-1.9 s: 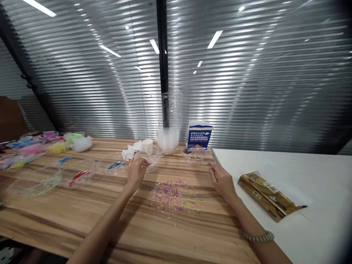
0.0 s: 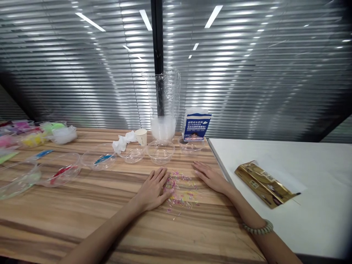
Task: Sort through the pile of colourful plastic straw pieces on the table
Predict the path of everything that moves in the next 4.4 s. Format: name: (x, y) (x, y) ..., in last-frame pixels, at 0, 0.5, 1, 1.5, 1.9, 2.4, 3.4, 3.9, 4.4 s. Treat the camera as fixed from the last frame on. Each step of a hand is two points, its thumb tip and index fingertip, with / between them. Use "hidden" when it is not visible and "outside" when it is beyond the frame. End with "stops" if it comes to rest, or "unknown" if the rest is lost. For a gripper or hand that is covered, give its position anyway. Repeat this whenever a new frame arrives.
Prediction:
left hand: (172, 192)/(171, 174) (183, 205)/(185, 181) (167, 185)/(173, 173) (150, 176)/(162, 172) (155, 173)/(161, 170) (158, 177)/(163, 170) (164, 181)/(167, 170) (161, 180)/(164, 170) (162, 184)/(165, 173)

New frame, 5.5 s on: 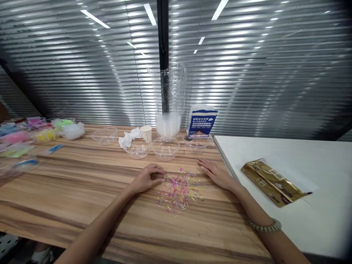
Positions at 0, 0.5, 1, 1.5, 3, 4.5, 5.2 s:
left hand: (164, 180)/(165, 175) (162, 175)/(164, 172) (161, 178)/(163, 171) (160, 178)/(160, 178) (158, 176)/(161, 180) (154, 176)/(154, 177) (153, 178)/(158, 179)

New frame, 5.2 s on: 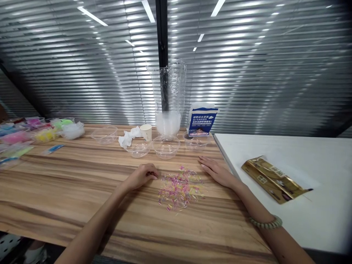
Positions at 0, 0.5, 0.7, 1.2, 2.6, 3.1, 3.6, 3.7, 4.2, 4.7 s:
left hand: (154, 177)/(158, 178) (163, 180)/(164, 180) (162, 179)/(164, 180) (159, 176)/(160, 177) (163, 181)/(168, 185) (158, 178)/(162, 183) (146, 175)/(148, 179) (145, 175)/(146, 179) (145, 179)/(146, 180) (142, 183)/(143, 185)

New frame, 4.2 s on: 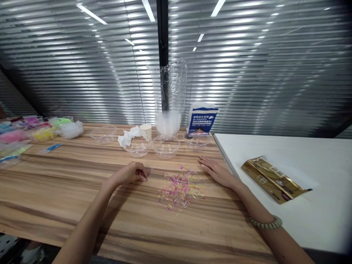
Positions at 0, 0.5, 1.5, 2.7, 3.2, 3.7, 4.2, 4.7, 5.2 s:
left hand: (144, 179)/(146, 180) (142, 183)/(143, 184) (153, 173)/(166, 172) (163, 176)/(169, 180) (156, 174)/(158, 178) (164, 178)/(172, 179) (169, 177)/(172, 181) (165, 179)/(174, 177) (164, 182)/(175, 173)

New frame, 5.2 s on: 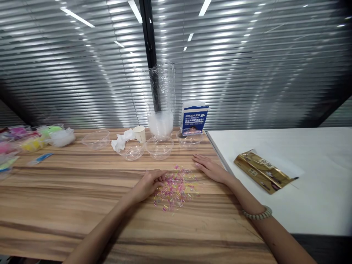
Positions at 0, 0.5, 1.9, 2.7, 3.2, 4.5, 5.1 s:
left hand: (159, 183)/(170, 173) (163, 180)/(170, 176) (166, 181)/(170, 187) (161, 177)/(165, 182) (151, 180)/(158, 177) (155, 182)/(162, 181) (163, 182)/(166, 182)

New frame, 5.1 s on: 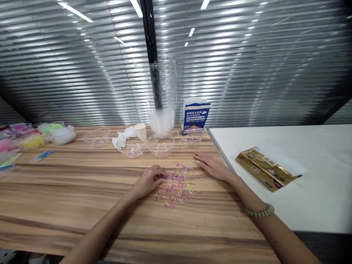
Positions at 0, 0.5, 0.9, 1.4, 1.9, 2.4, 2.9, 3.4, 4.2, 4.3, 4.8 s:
left hand: (164, 179)/(167, 180) (164, 179)/(167, 181) (156, 175)/(157, 176) (157, 170)/(158, 171) (159, 161)/(159, 165) (151, 159)/(152, 162) (150, 168)/(149, 169) (141, 166)/(139, 167) (145, 162)/(141, 167) (145, 161)/(141, 167) (161, 170)/(164, 169)

